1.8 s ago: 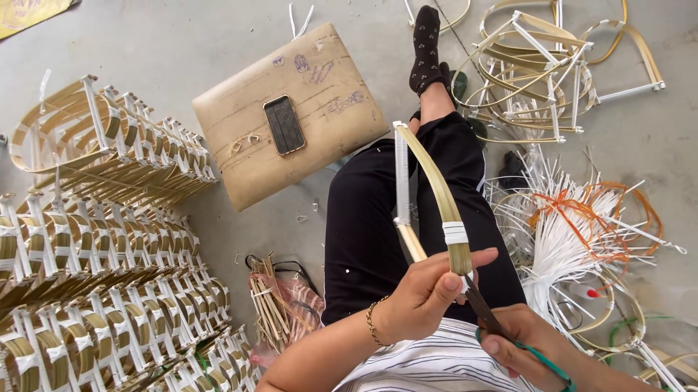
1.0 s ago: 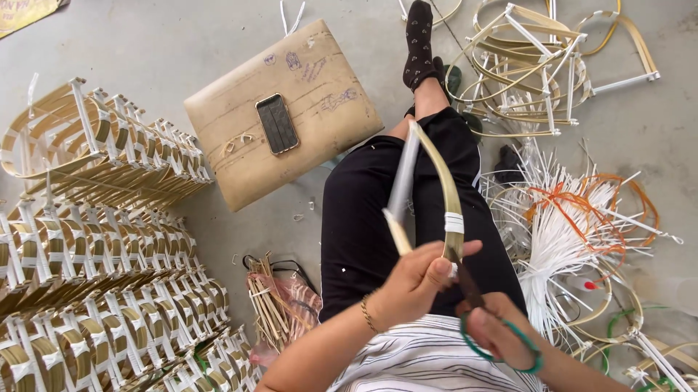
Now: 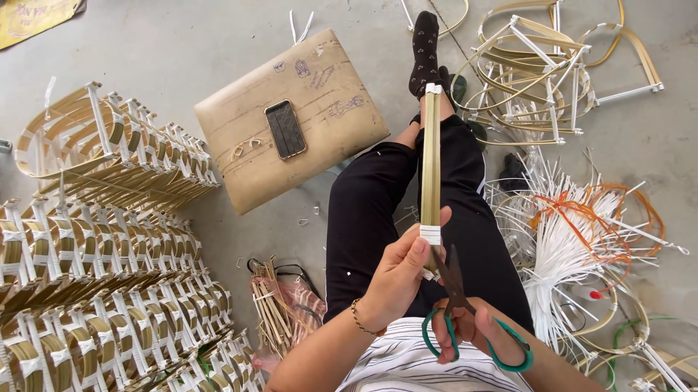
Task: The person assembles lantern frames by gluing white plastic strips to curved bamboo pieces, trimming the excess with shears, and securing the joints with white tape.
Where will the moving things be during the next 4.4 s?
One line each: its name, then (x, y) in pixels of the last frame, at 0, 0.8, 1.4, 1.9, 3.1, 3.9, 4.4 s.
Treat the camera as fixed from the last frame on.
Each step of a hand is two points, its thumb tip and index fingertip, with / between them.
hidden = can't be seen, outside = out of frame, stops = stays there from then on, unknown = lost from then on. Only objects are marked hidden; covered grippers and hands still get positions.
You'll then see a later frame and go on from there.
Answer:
green-handled shears: (461, 308) (531, 279) hidden hidden hidden hidden hidden
bamboo arch frame with white crossbar: (433, 183) (443, 192) (444, 181) (462, 268) (480, 206) (527, 258) (457, 276)
bamboo arch frame with white crossbar: (428, 183) (437, 192) (444, 176) (461, 263) (468, 204) (260, 266) (305, 233)
left hand: (421, 239)/(446, 214) (421, 242)/(445, 224) (420, 219)/(413, 214) (464, 298)/(466, 274) (472, 264)/(471, 262) (285, 266)/(275, 260) (447, 230)/(455, 210)
right hand: (495, 306)/(445, 336) (562, 282)/(509, 300) (545, 300)/(556, 290) (487, 265)/(476, 266) (496, 247)/(490, 232) (632, 255)/(606, 259) (517, 248)/(485, 253)

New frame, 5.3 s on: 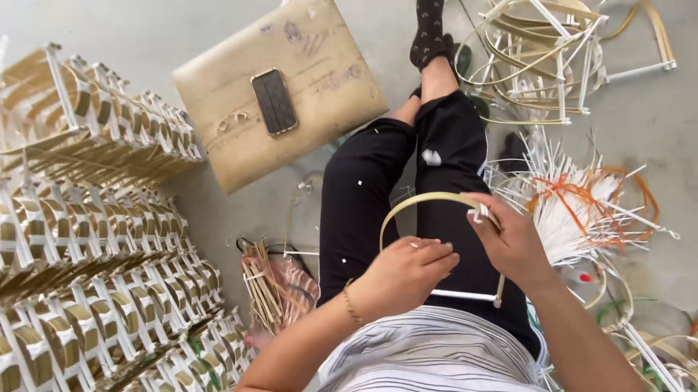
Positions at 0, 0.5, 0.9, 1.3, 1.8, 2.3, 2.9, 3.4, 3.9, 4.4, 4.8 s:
bamboo arch frame with white crossbar: (445, 246) (453, 254) (471, 274) (402, 231) (400, 240) (392, 231) (430, 217) (416, 210) stops
bamboo arch frame with white crossbar: hidden hidden hidden hidden (516, 241) (523, 217) (533, 168) (427, 188) (415, 206) stops
left hand: (437, 274)/(445, 255) (423, 201)/(432, 197) (432, 225)/(438, 221) (361, 162)/(373, 162) (366, 196)/(357, 169) (352, 215)/(342, 190) (379, 207)/(383, 192) (367, 218)/(366, 197) (362, 225)/(360, 209) stops
right hand: (471, 215)/(465, 198) (488, 231)/(479, 209) (477, 225)/(464, 229) (553, 221)/(576, 194) (510, 247)/(510, 244) (542, 241)/(547, 235) (600, 225)/(585, 218) (476, 221)/(479, 196) (459, 234)/(467, 211) stops

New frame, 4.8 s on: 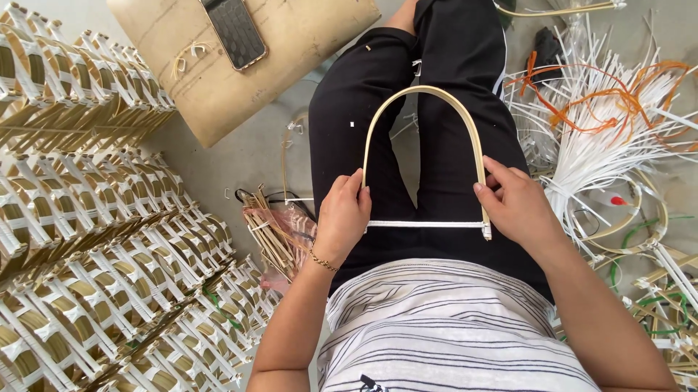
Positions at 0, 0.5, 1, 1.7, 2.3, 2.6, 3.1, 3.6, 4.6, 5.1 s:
bamboo arch frame with white crossbar: (424, 163) (424, 161) (424, 158) (426, 154) (429, 152) (431, 151) (431, 147) (433, 148) (439, 170) (480, 160)
bamboo arch frame with white crossbar: (425, 161) (425, 159) (425, 156) (428, 152) (429, 149) (432, 147) (432, 144) (434, 145) (439, 166) (484, 155)
left hand: (366, 189)/(362, 171) (366, 185)/(362, 168) (366, 181)/(361, 165) (366, 181)/(360, 164) (364, 182)/(361, 163) (368, 185)/(370, 172) (369, 184)/(370, 172) (371, 182)/(374, 174) (376, 186)/(383, 179) (378, 180)/(388, 164)
right hand: (478, 188)/(484, 157) (478, 187)/(484, 154) (478, 186)/(487, 154) (474, 196)/(490, 152) (485, 200)/(490, 160) (490, 195)/(495, 158) (492, 188)/(491, 156) (496, 187)/(494, 158) (499, 222)/(506, 176) (548, 246)/(576, 198)

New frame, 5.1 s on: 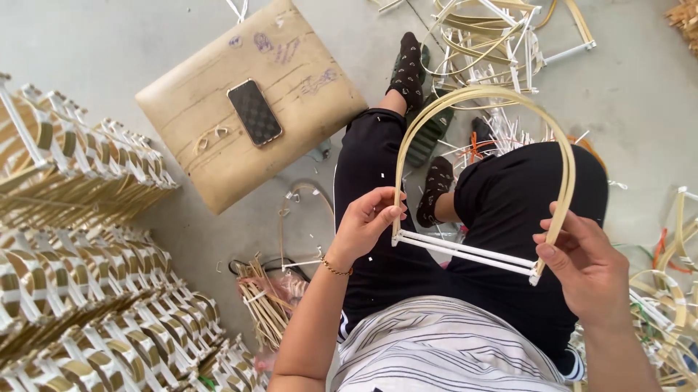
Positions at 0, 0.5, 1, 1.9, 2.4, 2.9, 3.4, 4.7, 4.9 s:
bamboo arch frame with white crossbar: (480, 187) (499, 145) (454, 87) (390, 81) (389, 85) (389, 74) (386, 75) (413, 164) (413, 186)
bamboo arch frame with white crossbar: (482, 183) (502, 140) (457, 83) (391, 79) (391, 83) (390, 72) (387, 74) (412, 160) (413, 189)
left hand: (399, 208)/(404, 197) (405, 188)/(405, 175) (376, 133)/(370, 107) (322, 105)/(329, 98) (317, 97)/(328, 89) (317, 99)/(331, 94) (318, 103)/(331, 99) (349, 180)/(348, 167) (347, 195)/(346, 179)
right hand: (541, 248)/(553, 209) (551, 207)/(562, 170) (526, 140)/(520, 107) (453, 90)/(445, 71) (452, 99)/(445, 76) (451, 101)/(445, 76) (448, 109)/(446, 72) (454, 172)/(460, 156) (459, 177)/(453, 170)

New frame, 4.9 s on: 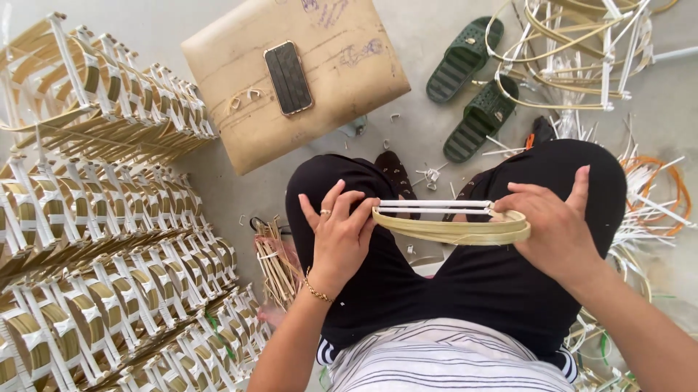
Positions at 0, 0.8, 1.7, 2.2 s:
bamboo arch frame with white crossbar: (449, 222) (437, 226) (449, 227) (440, 242)
bamboo arch frame with white crossbar: (449, 226) (437, 231) (449, 232) (441, 248)
left hand: (374, 219)/(376, 203) (382, 214)/(376, 183) (429, 241)/(421, 195) (409, 257)/(404, 232)
right hand: (507, 220)/(502, 211) (476, 237)/(497, 228) (473, 233)/(482, 231) (483, 273)/(496, 249)

